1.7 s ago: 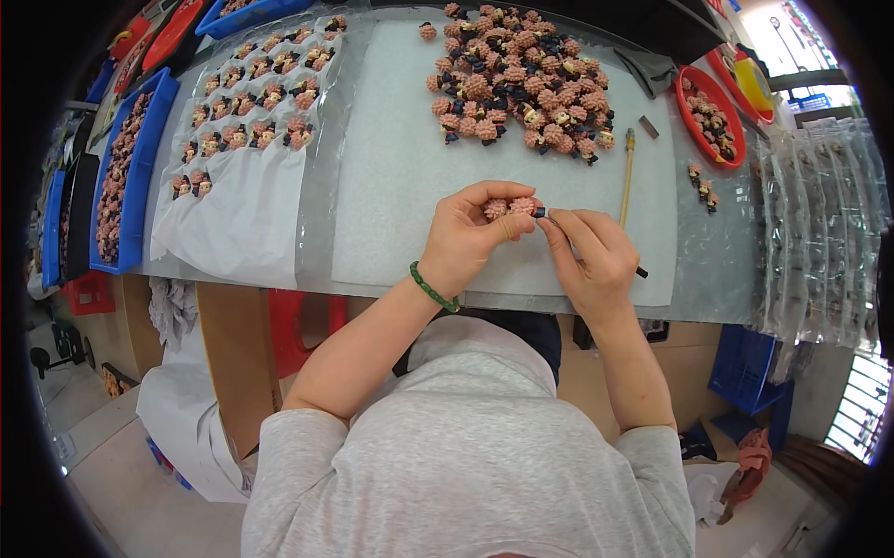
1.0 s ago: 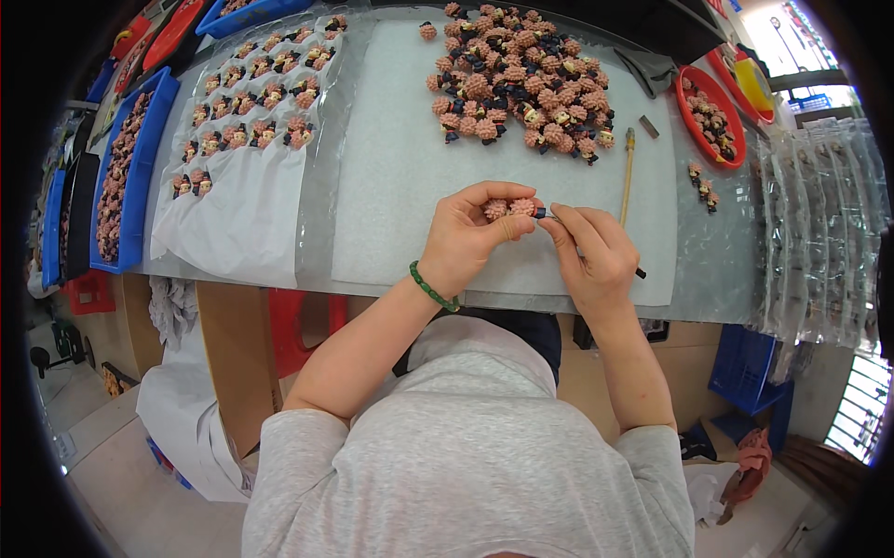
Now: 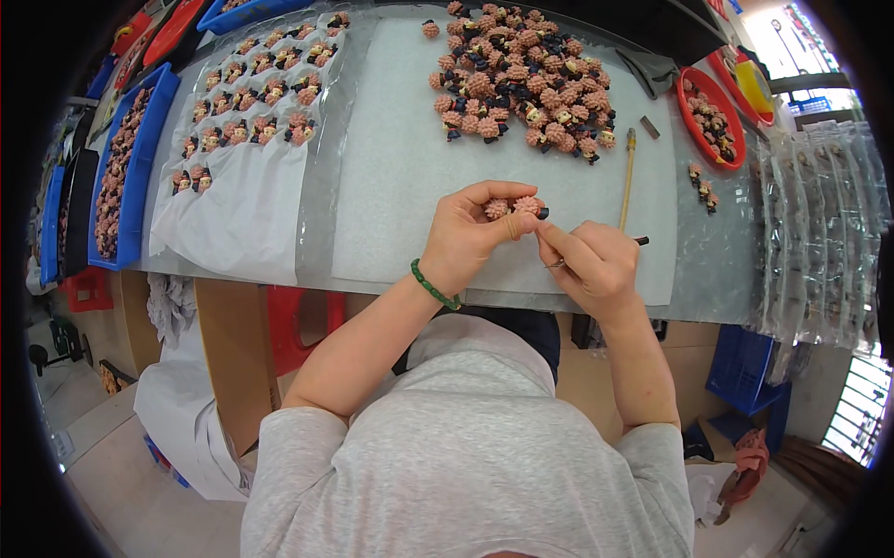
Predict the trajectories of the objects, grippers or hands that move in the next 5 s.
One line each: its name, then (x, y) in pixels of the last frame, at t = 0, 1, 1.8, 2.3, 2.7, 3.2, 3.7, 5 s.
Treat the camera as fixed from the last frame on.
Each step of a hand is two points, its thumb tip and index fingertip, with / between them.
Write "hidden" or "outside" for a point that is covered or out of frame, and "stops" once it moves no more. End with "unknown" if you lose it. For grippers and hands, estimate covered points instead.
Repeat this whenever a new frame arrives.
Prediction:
black craft knife: (598, 252) (599, 235) (609, 237) (651, 238) (657, 239) stops
small red sanding block: (650, 127) (650, 127) (650, 127) (650, 127) (650, 127) (659, 130) (563, 195) (547, 213)
right hand: (551, 235)/(550, 229) (552, 222)/(560, 210) (569, 215)/(576, 204) (639, 205)/(644, 186) (646, 208)/(652, 188) (655, 131)/(658, 111) (572, 191)/(568, 169) (559, 206)/(562, 192)

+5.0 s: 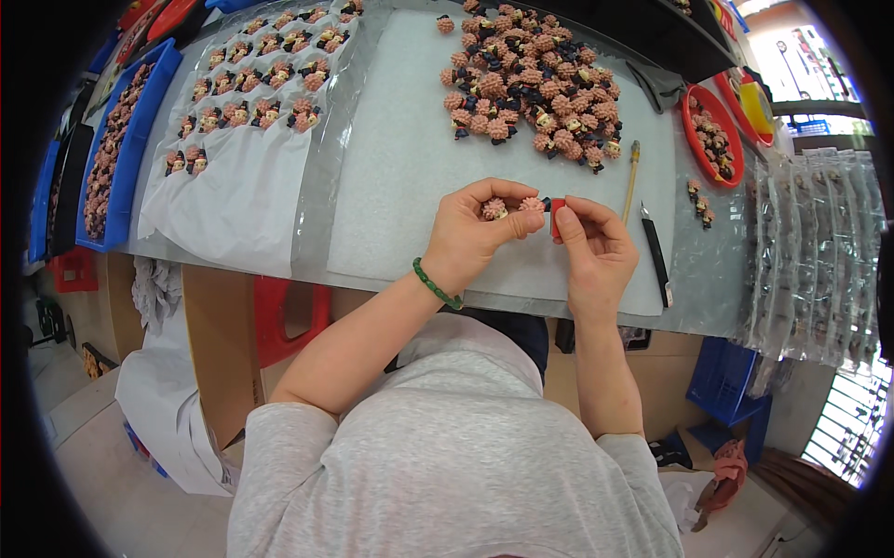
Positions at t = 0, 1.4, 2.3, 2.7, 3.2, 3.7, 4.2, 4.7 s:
small red sanding block: (557, 220) (550, 220) (580, 230) (567, 218) (551, 223) (565, 221) (554, 219) (561, 214)
right hand: (564, 213)/(568, 199) (555, 208)/(558, 199) (578, 225)/(581, 209) (572, 210)/(570, 191) (558, 208)/(557, 196) (570, 208)/(570, 197) (561, 202)/(560, 192) (565, 201)/(564, 191)

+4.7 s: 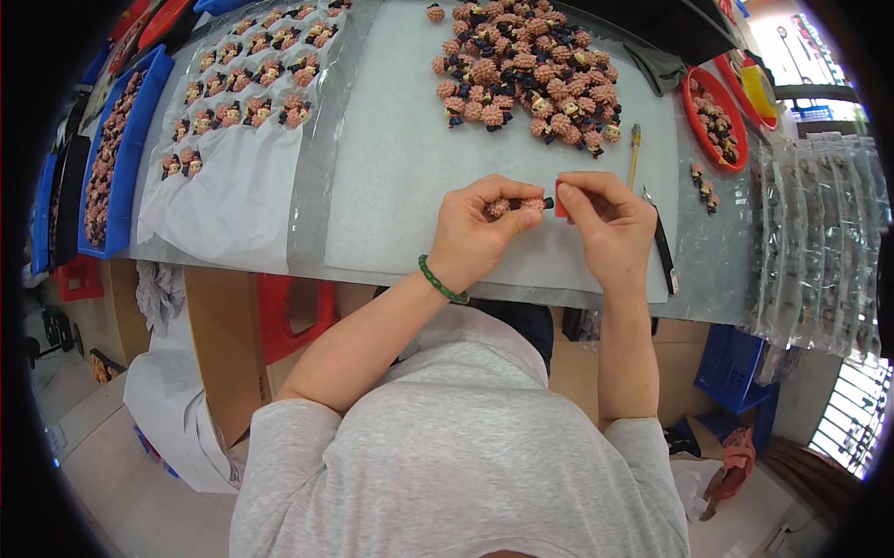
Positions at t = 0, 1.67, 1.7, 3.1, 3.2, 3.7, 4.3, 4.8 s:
small red sanding block: (560, 201) (550, 207) (550, 210) (596, 212) (619, 197) (635, 174) (553, 213) (553, 215)
right hand: (565, 187)/(563, 177) (557, 195)/(556, 185) (557, 196)/(556, 187) (607, 204)/(607, 193) (627, 188)/(628, 179) (646, 166)/(646, 157) (564, 201)/(561, 191) (560, 203)/(558, 194)

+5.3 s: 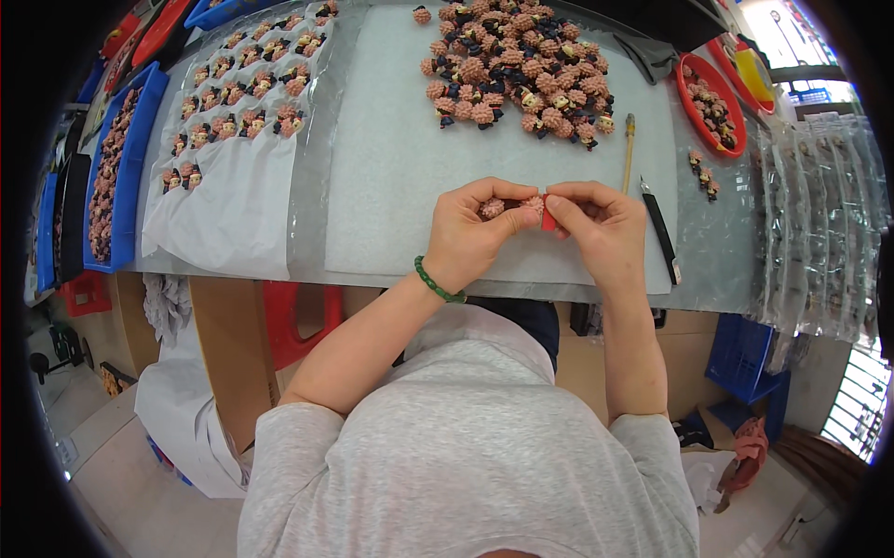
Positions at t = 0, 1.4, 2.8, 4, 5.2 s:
black craft knife: (661, 232) (661, 232) (661, 232) (626, 215) (623, 215)
small red sanding block: (549, 212) (649, 129) stops
left hand: (535, 216)/(536, 195) (509, 204)/(509, 188) (507, 200)/(510, 181) (531, 197)/(533, 177) (531, 204)/(536, 184)
right hand: (553, 201)/(549, 192) (785, 460)/(802, 392) (792, 469)/(786, 452) (595, 198)/(593, 175) (563, 213)/(572, 196)

